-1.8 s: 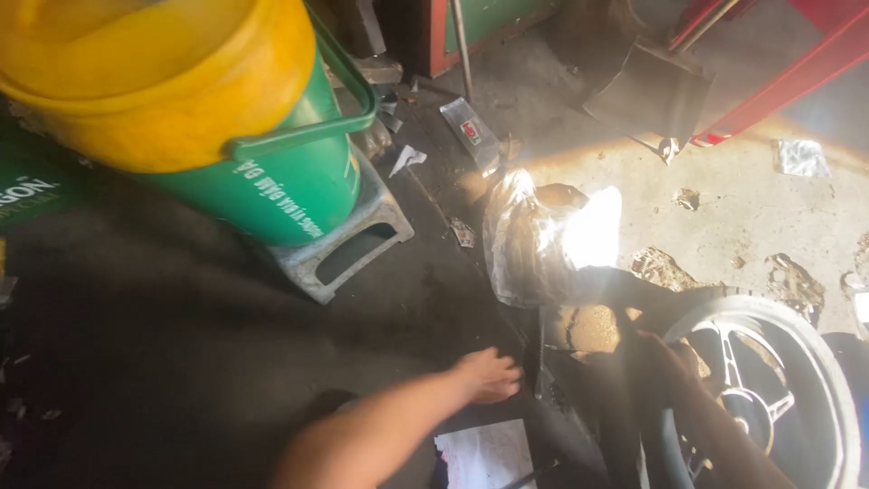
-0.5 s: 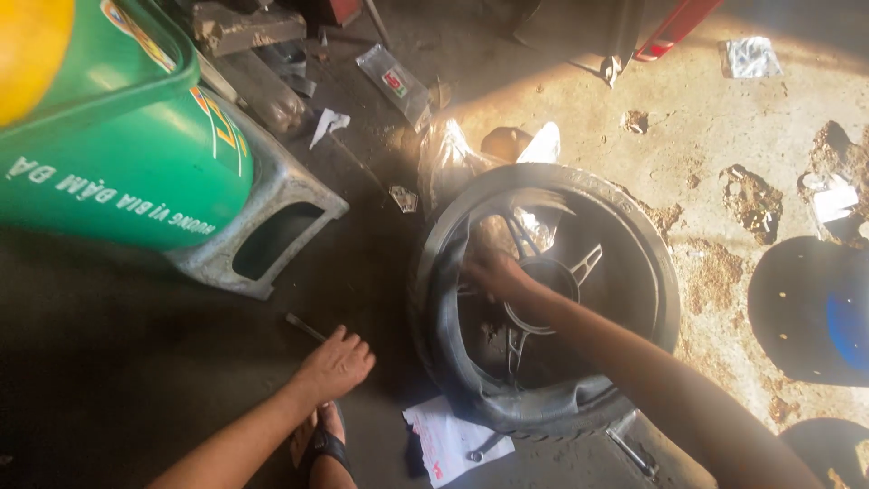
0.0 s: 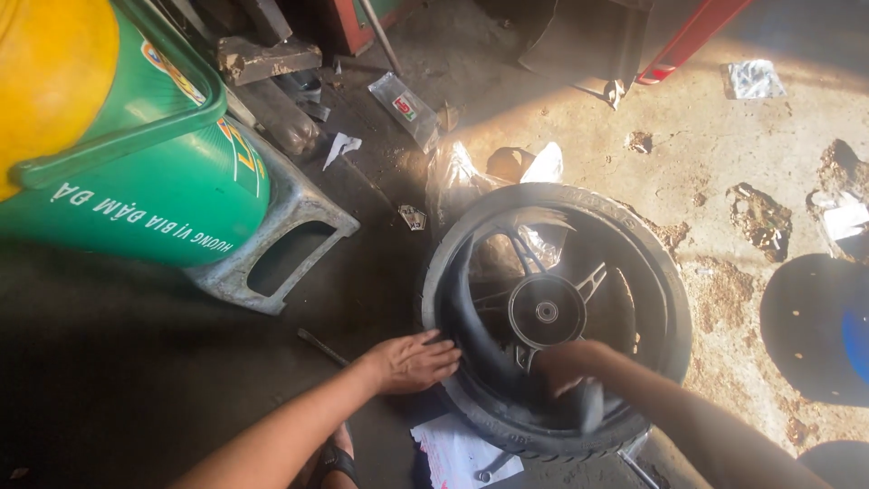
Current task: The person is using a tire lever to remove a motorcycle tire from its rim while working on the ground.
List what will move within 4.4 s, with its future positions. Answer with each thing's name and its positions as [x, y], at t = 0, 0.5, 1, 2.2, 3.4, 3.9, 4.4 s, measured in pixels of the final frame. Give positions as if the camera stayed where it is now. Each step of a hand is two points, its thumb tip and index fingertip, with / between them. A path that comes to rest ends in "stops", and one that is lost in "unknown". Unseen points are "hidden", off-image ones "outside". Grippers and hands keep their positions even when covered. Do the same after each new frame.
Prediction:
motorcycle wheel with black tire: [550, 315] [557, 324] [551, 342] [540, 336] [524, 320] [503, 285] [505, 281]
black rubber inner tube: [523, 387] [521, 375] [511, 403] [516, 420] [525, 416] [483, 365] [490, 365]
left hand: [433, 379]/[450, 368] [440, 406]/[455, 382] [447, 430]/[460, 417] [423, 426]/[445, 405] [432, 440]/[446, 409] [392, 360]/[425, 328] [445, 407]/[457, 368]
right hand: [557, 400]/[554, 388] [483, 353]/[488, 329] [457, 363]/[460, 364] [565, 449]/[532, 409] [512, 422]/[504, 409] [488, 382]/[479, 355] [500, 369]/[483, 354]

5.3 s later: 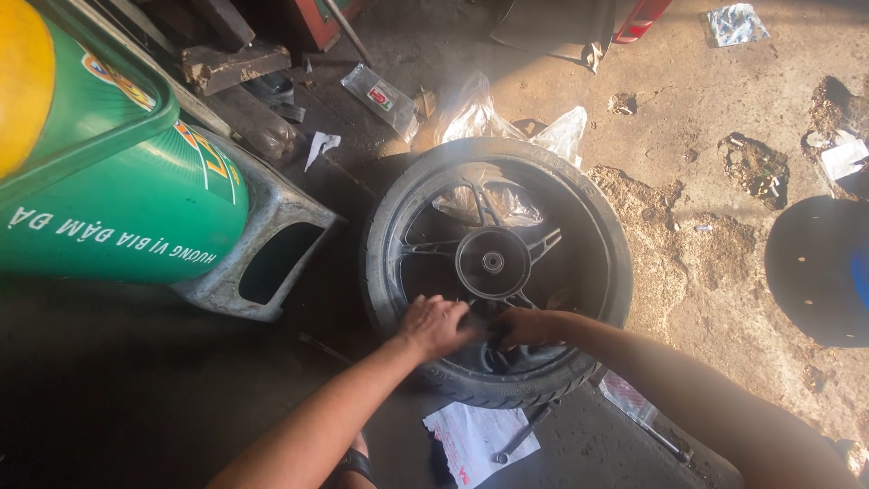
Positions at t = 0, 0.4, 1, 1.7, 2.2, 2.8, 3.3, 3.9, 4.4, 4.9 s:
black rubber inner tube: [489, 342] [489, 340] [481, 345] [483, 350] [480, 354] [481, 360] [481, 362] hidden hidden hidden
left hand: [482, 337]/[466, 319] [461, 328]/[460, 318] [457, 330]/[460, 330] [474, 406]/[477, 371] [455, 398]/[466, 378] [450, 404]/[459, 381] [442, 403]/[464, 367] [430, 403]/[459, 368] [463, 418]/[487, 365] [469, 422]/[484, 383]
right hand: [504, 352]/[489, 341] [497, 350]/[492, 334] [483, 360]/[485, 330] [488, 341]/[487, 331] [489, 362]/[476, 346] [495, 381]/[489, 363] [501, 383]/[478, 365] [500, 389]/[500, 352] [535, 405]/[527, 370] [535, 420]/[519, 391]

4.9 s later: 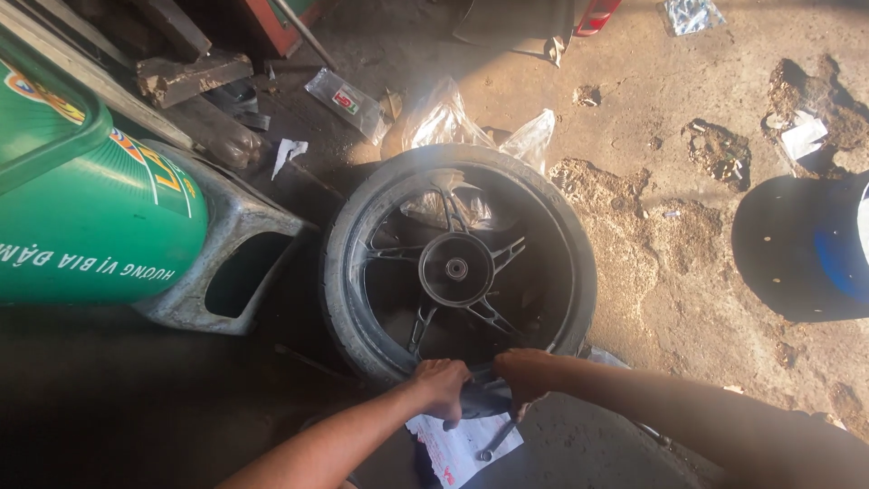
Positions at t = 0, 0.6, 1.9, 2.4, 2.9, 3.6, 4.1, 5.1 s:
motorcycle wheel with black tire: [458, 273] [478, 269] [490, 292] [486, 289] [491, 291] [485, 288] [490, 288] [465, 270]
left hand: [449, 427]/[465, 386] [429, 417]/[464, 371] [391, 402]/[414, 381] [366, 380]/[402, 357] [395, 405]/[418, 374] [395, 408]/[413, 379] [360, 292]/[341, 278] [315, 378]/[318, 355]
right hand: [515, 421]/[499, 392] [553, 405]/[510, 374] [450, 435]/[458, 405] [418, 422]/[431, 390] [429, 409]/[427, 385] [440, 399]/[439, 390] [562, 272]/[575, 243] [550, 327]/[574, 361]

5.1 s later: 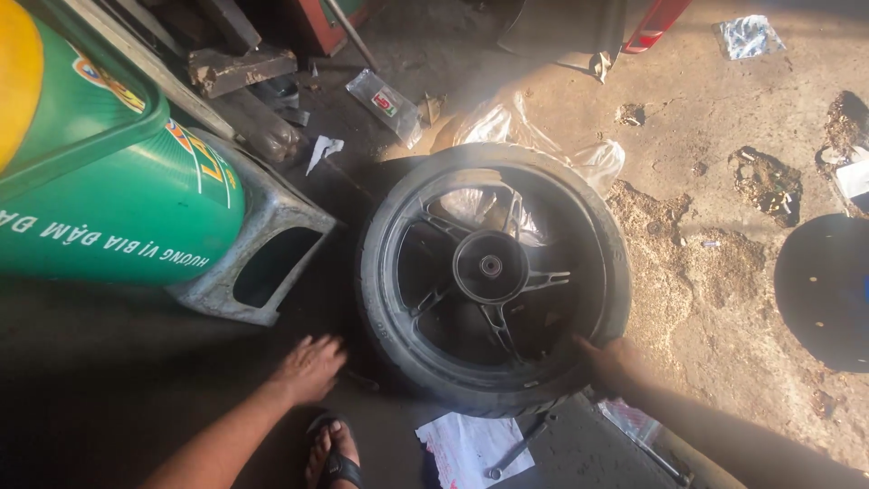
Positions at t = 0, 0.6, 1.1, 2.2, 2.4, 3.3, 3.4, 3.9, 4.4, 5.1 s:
metal tire lever: [348, 374] [383, 339] hidden hidden hidden [378, 197] [376, 203] [379, 209] [401, 275] [407, 273]
left hand: [336, 366]/[340, 343] [385, 351]/[385, 336] [438, 381]/[404, 373] [385, 273]/[346, 245] [378, 238]/[344, 243] [342, 231]/[347, 258] [340, 232]/[345, 258] [337, 233]/[344, 256] [346, 232]/[350, 254] [347, 226]/[349, 250]
right hand: [576, 340]/[599, 377] [482, 392]/[484, 377] [601, 232]/[613, 199] [589, 253]/[610, 230] [583, 270]/[608, 242] [399, 246]/[410, 237] [383, 258]/[403, 240] [386, 276]/[414, 246] [398, 311]/[397, 303] [388, 334]/[389, 330]

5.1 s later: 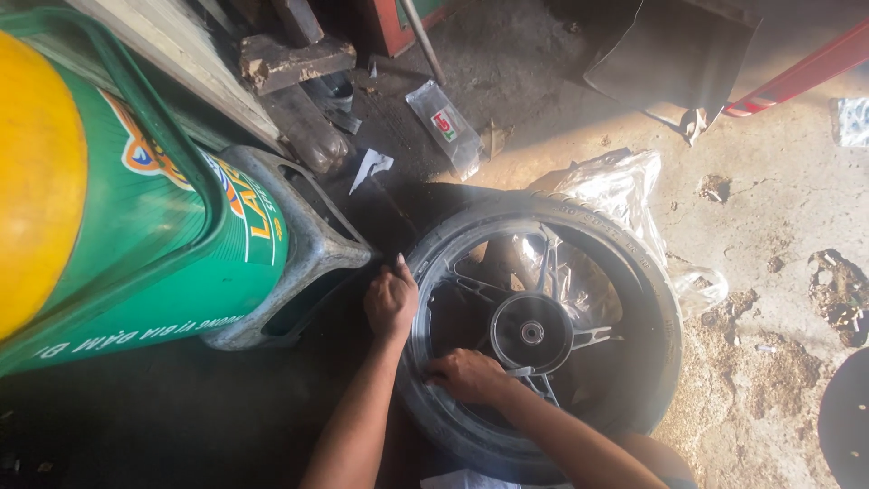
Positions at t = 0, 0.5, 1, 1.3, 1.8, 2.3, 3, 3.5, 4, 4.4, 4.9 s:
metal tire lever: [486, 375] [424, 375] [417, 397] [421, 397] [422, 439] [483, 297] [488, 314] [475, 239] [483, 192] [471, 200] [474, 194]
left hand: [401, 255]/[397, 277] [402, 256]/[396, 276] [397, 262]/[389, 278] [386, 290]/[385, 312] [388, 296]/[384, 316] [412, 297]/[379, 298] [411, 296]/[381, 297] [415, 296]/[377, 296] [414, 292]/[378, 293] [411, 296]/[378, 285] [433, 210]/[421, 232]
right hand: [428, 380]/[429, 372] [422, 386]/[424, 384] [417, 408]/[421, 410] [413, 408]/[422, 411] [426, 450]/[427, 436] [464, 272]/[465, 261] [462, 240]/[461, 243] [489, 246]/[487, 227] [483, 129]/[492, 144] [463, 201]/[464, 182] [466, 205]/[469, 185]

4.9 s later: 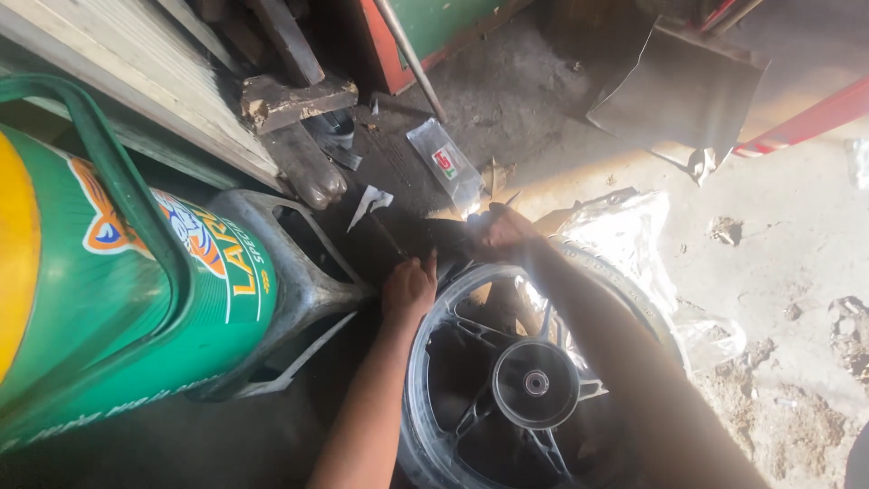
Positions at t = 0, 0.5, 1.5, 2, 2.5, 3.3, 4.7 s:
motorcycle wheel with black tire: [538, 383] [535, 386] [540, 383] [540, 387] [540, 384] [541, 382] [538, 351]
metal tire lever: [475, 239] [495, 201] [553, 330] [608, 331] [605, 230] [590, 246] hidden
left hand: [434, 255]/[421, 275] [434, 253]/[421, 270] [464, 272]/[431, 273] [462, 271]/[429, 270] [468, 271]/[427, 264] [465, 268]/[426, 268] [410, 385]/[387, 396]
right hand: [467, 250]/[471, 230] [480, 198]/[487, 202] [543, 278]/[536, 280] [579, 285]/[580, 281] [639, 198]/[638, 197] [575, 237]/[586, 235] [653, 314]/[656, 293]

